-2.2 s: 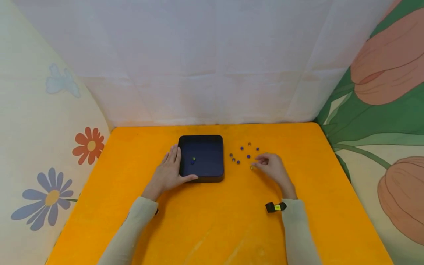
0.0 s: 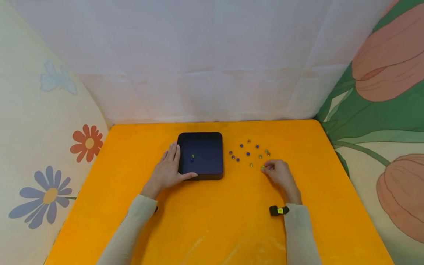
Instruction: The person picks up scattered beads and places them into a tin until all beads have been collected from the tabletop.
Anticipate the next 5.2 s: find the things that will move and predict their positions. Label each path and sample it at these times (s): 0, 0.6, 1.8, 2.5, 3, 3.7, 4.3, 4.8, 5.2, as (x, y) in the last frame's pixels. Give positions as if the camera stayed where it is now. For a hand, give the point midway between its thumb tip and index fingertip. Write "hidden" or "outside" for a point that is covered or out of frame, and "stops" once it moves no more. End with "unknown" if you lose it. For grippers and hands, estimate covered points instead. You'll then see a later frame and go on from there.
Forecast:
yellow-green glass bead: (263, 169) (262, 168) (246, 155) (237, 150) (231, 145) (220, 141) (214, 140) (208, 140) (206, 139)
right hand: (255, 168) (253, 168) (238, 156) (229, 149) (222, 145) (211, 141) (205, 140) (200, 140) (198, 137)

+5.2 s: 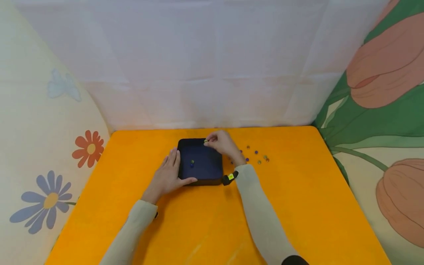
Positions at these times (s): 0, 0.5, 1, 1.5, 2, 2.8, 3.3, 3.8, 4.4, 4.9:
yellow-green glass bead: (206, 143) (202, 142) (198, 144) (197, 145) (197, 146) (190, 160) stops
right hand: (198, 142) (194, 143) (189, 145) (189, 145) (189, 146) (192, 142) (198, 139) (211, 140) (238, 147) (255, 152)

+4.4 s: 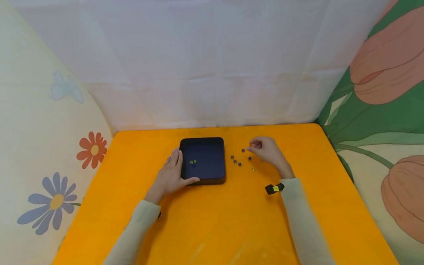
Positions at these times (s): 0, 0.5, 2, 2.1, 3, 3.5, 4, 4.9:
right hand: (241, 146) (257, 151) (264, 159) stops

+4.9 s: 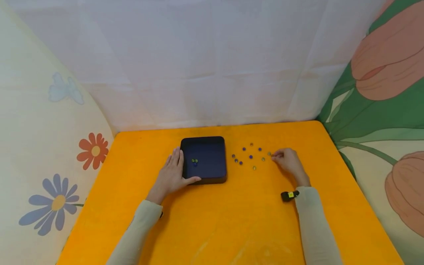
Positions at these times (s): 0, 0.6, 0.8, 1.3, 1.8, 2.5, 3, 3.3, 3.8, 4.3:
dark amber glass bead: (272, 157) (270, 154) (269, 152) (264, 148) (256, 144) (245, 141) (238, 139) (233, 138) (225, 140) (219, 139)
right hand: (265, 158) (263, 154) (262, 152) (256, 147) (248, 144) (237, 142) (229, 139) (225, 138) (217, 140) (211, 140)

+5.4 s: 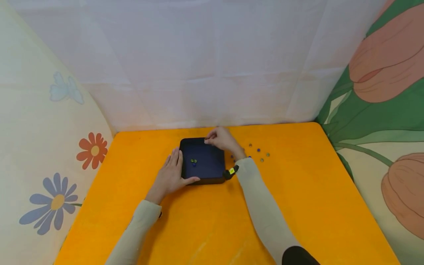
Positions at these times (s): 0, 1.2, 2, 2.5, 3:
dark amber glass bead: (206, 140) (197, 147) (197, 147) (198, 146) (194, 157)
right hand: (198, 141) (189, 148) (189, 148) (190, 145) (196, 143)

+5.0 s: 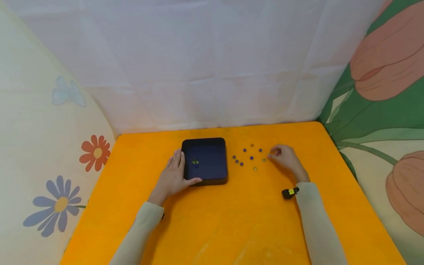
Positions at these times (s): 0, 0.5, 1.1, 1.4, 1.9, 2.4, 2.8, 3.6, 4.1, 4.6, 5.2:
pale green glass bead: (270, 155) (270, 155) (270, 156) (271, 155) (269, 155) (263, 151) (256, 148) (243, 144) (227, 143) (215, 145) (207, 142)
right hand: (262, 154) (263, 156) (263, 156) (262, 156) (262, 155) (256, 152) (248, 148) (234, 143) (220, 144) (207, 146) (199, 144)

